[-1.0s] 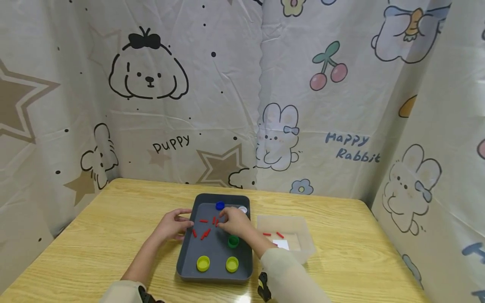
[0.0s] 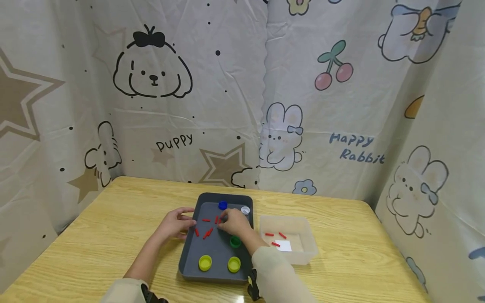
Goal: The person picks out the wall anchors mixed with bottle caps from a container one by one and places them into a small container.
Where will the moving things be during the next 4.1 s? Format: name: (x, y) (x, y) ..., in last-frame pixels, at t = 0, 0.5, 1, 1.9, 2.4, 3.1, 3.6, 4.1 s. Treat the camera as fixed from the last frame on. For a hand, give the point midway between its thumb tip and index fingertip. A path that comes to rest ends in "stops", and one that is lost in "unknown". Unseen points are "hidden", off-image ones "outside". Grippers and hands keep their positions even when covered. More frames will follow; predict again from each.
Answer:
red wall anchor: (220, 221) (220, 219) (220, 218) (230, 216) (237, 215) (252, 217) (265, 219) (277, 226)
right hand: (219, 221) (218, 220) (220, 218) (229, 217) (235, 216) (251, 218) (263, 220) (275, 226)

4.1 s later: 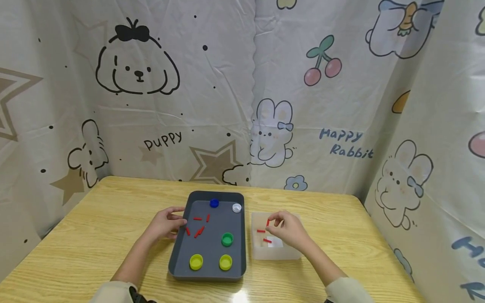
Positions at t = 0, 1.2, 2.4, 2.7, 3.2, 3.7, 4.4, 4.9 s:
red wall anchor: (268, 223) (270, 233) (270, 237) stops
right hand: (266, 223) (271, 225) (254, 211) (245, 209) (229, 207) (217, 208) (208, 215) (207, 215)

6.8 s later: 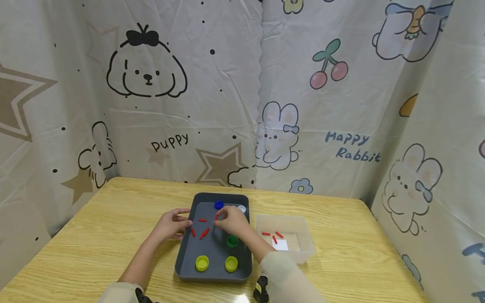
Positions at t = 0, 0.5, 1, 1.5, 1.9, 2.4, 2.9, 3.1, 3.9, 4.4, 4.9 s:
red wall anchor: (216, 217) (221, 216) (228, 217) (236, 218) (245, 217) (257, 220) (271, 225) (277, 227) (283, 232) (280, 240) (280, 240)
right hand: (216, 218) (221, 217) (227, 218) (235, 218) (243, 218) (255, 220) (268, 225) (274, 227) (280, 232) (281, 232) (276, 228)

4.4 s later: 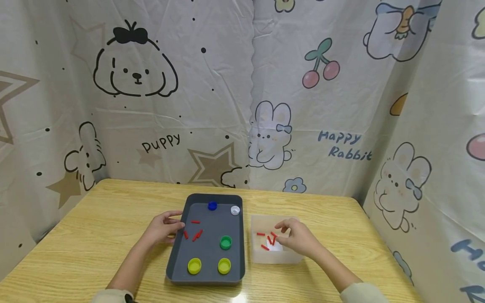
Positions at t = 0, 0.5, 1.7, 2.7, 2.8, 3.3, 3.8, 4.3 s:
right hand: (275, 232) (270, 228) (243, 216) (218, 217) (216, 219) (207, 224) (204, 229) (201, 232)

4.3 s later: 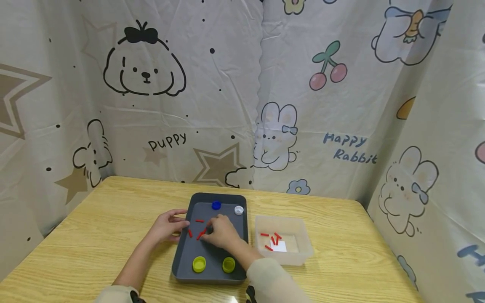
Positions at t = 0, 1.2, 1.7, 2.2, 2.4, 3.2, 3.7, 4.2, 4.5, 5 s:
red wall anchor: (204, 232) (207, 228) (212, 225) (215, 224) (216, 224) (228, 220) (243, 219) (256, 222) (262, 223) (272, 225)
right hand: (206, 231) (206, 230) (210, 226) (213, 225) (215, 225) (227, 220) (240, 219) (253, 221) (259, 222) (270, 225)

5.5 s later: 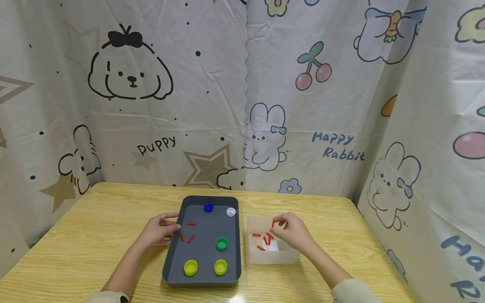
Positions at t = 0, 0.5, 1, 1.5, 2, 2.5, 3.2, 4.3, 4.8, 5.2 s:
red wall anchor: (273, 225) (278, 226) (274, 240) stops
right hand: (270, 225) (276, 225) (277, 226) (275, 224) (257, 218) (236, 215) (212, 221) (192, 236) stops

